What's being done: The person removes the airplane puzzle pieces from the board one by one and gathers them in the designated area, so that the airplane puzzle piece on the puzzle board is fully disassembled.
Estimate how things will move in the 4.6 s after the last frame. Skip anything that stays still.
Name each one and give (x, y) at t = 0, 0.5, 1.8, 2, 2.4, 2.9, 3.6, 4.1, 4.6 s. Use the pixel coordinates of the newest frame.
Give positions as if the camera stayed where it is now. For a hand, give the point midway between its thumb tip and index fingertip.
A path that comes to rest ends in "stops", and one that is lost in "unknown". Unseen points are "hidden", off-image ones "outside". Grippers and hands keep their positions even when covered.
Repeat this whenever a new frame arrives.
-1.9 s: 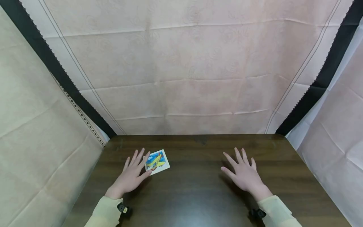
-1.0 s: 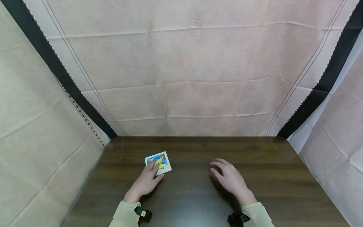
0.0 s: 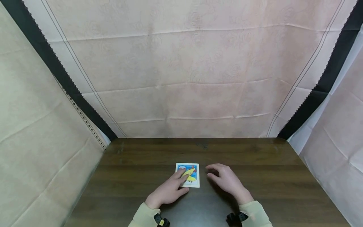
white airplane puzzle board: (187, 175) (196, 178) stops
blue corner puzzle piece: (181, 167) (190, 170) stops
blue edge puzzle piece: (188, 167) (197, 170) hidden hidden hidden hidden hidden hidden hidden
left hand: (188, 182) (196, 185) (193, 189) stops
right hand: (205, 172) (202, 173) (190, 165) stops

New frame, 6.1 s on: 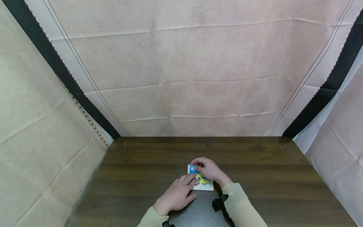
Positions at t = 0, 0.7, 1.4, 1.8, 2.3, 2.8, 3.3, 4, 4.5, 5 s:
blue corner puzzle piece: (193, 169) (193, 168) (194, 167) (195, 163) (200, 160) (212, 157) (224, 156) stops
right hand: (192, 166) (193, 165) (193, 164) (195, 162) (201, 159) (213, 156) (224, 153) (224, 151) (223, 154) (222, 156)

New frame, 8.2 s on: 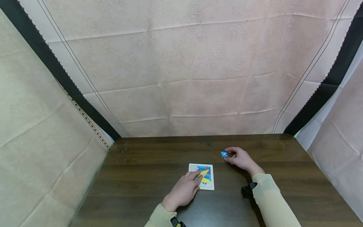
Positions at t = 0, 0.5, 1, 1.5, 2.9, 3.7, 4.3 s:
right hand: (224, 155) (224, 156) (219, 153) (200, 167) stops

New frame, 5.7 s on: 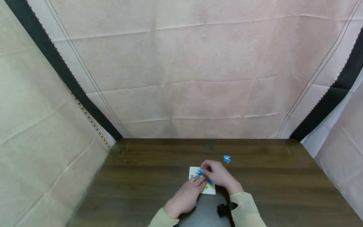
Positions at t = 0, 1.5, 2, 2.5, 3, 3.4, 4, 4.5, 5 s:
blue edge puzzle piece: (200, 172) (201, 172) (201, 171) (202, 169) (202, 169) (203, 169) (203, 170) (221, 165) (234, 158)
left hand: (201, 189) (201, 189) (203, 188) (208, 188) stops
right hand: (200, 171) (201, 171) (201, 169) (202, 168) (202, 167) (203, 167) (204, 167) (222, 161) (236, 155)

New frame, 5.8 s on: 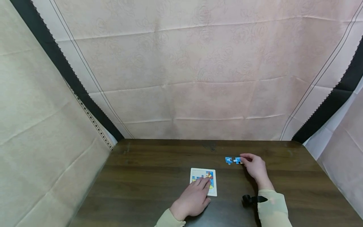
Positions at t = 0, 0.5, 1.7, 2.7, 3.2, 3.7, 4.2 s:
right hand: (240, 157) (238, 161) (238, 161) (238, 160) (239, 160) (239, 159) (230, 157)

